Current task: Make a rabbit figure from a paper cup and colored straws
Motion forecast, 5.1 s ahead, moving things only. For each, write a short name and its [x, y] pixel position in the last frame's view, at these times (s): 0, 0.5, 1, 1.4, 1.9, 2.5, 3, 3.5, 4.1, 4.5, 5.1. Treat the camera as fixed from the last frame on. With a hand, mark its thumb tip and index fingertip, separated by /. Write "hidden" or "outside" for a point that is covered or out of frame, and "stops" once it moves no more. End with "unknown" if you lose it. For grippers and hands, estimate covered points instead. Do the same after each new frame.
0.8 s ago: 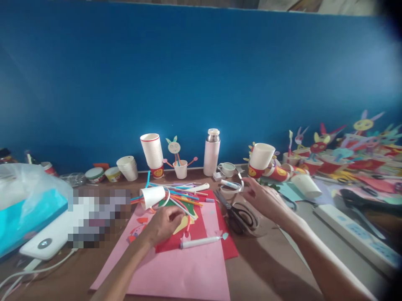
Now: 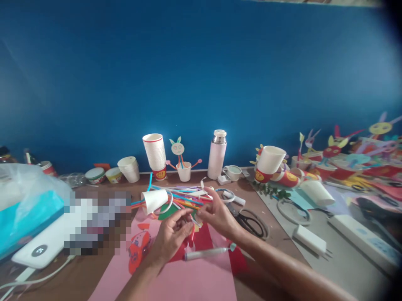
white marker pen: [206, 253] [206, 253] [211, 247] [206, 227] [205, 222] [208, 211] [214, 225] [210, 235] [206, 237] [207, 238] [208, 245]
left hand: [192, 223]/[193, 213] [185, 224]/[184, 220] [184, 247]/[188, 245] [186, 250]/[190, 249] [190, 251]/[194, 255] [190, 254]/[194, 257] [193, 250]/[193, 255] [192, 252]/[193, 250] stops
right hand: [199, 211]/[204, 189] [198, 226]/[197, 222] [216, 254]/[213, 249] [216, 232]/[216, 230] [213, 227]/[212, 224] [206, 208]/[202, 203] [217, 226]/[213, 226] [217, 237]/[209, 240] [210, 241]/[201, 240] [210, 244]/[201, 243] [211, 252]/[205, 250]

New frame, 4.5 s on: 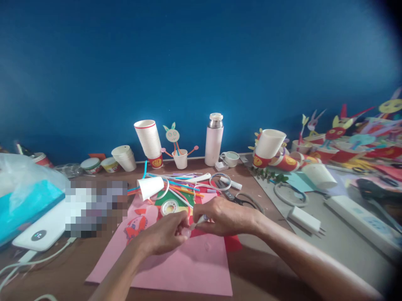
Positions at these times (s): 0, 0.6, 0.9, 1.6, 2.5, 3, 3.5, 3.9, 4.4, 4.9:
white marker pen: [200, 221] [201, 227] [200, 230] [205, 212] [193, 217] [191, 219] [191, 216] stops
left hand: [186, 234]/[186, 230] [185, 233]/[184, 232] [184, 233]/[184, 232] [184, 234]/[183, 232] [182, 235]/[187, 232] [178, 240]/[184, 233] [176, 234]/[174, 246] [175, 238]/[179, 248] [177, 241]/[179, 247] [173, 245]/[183, 239]
right hand: [202, 226]/[194, 225] [203, 233]/[197, 232] [203, 235]/[198, 234] [211, 213]/[203, 217] [197, 242]/[195, 239] [198, 243]/[191, 240] [198, 241]/[189, 240] [198, 238]/[190, 239] stops

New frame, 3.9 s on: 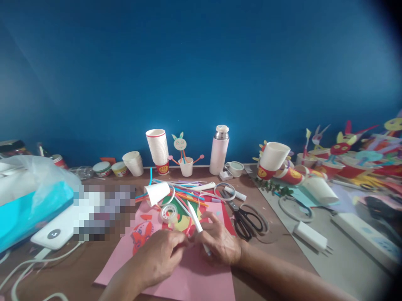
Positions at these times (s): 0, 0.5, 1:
left hand: [182, 245]/[186, 255] [183, 248]/[185, 254] [179, 252]/[189, 247]

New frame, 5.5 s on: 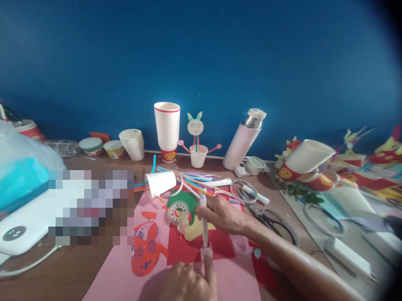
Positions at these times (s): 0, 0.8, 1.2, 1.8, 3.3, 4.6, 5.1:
white marker pen: [204, 219] [213, 216] [258, 245] outside outside [244, 215] [241, 208]
small pink paper cutout: [206, 253] [206, 251] [207, 253] [209, 256] [210, 256] [209, 255] [211, 259]
left hand: [195, 275]/[209, 252] [194, 279]/[208, 253] [192, 277]/[204, 262] [192, 269]/[193, 280] [193, 271]/[198, 278] [196, 270]/[203, 272] [211, 263]/[218, 241]
right hand: [198, 208]/[201, 220] [210, 200]/[216, 216] [259, 240]/[255, 248] outside outside [248, 220]/[241, 218] [237, 229]/[233, 212]

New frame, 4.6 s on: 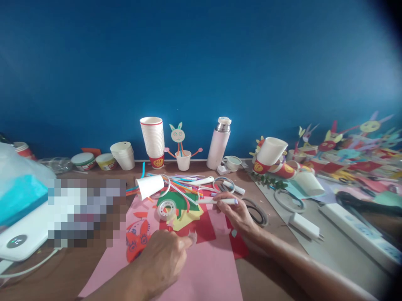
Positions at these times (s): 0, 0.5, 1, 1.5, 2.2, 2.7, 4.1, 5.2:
white marker pen: [217, 201] [215, 196] [213, 193] [209, 195] [207, 201] [216, 199] [229, 175] [206, 215]
left hand: [180, 250]/[188, 253] [193, 242]/[198, 225] [187, 223]/[188, 220] [190, 223]/[193, 217] [188, 229]/[195, 219] [180, 239]/[192, 239] [185, 229]/[192, 233] [198, 226]/[199, 215]
right hand: [219, 204]/[215, 204] [213, 213]/[209, 200] [219, 206]/[211, 203] [214, 206]/[209, 197] [211, 207]/[212, 209] [221, 200]/[217, 198] [232, 182]/[231, 182] [199, 227]/[193, 226]

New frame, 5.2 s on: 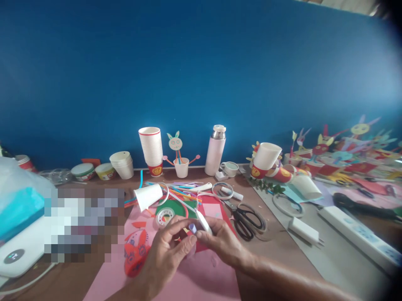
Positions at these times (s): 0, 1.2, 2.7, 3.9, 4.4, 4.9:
white marker pen: [203, 222] [199, 229] [197, 243] [216, 214] [222, 213] [222, 213]
purple marker cap: [192, 227] [182, 232] [181, 248] [205, 218] [209, 216] [209, 216]
left hand: [195, 234]/[197, 223] [188, 234]/[193, 229] [192, 245]/[191, 257] [176, 216]/[181, 213] unknown
right hand: [196, 234]/[191, 234] [209, 228]/[207, 231] [201, 243]/[201, 245] [215, 212]/[214, 211] [197, 245]/[194, 242] [195, 244]/[191, 242]

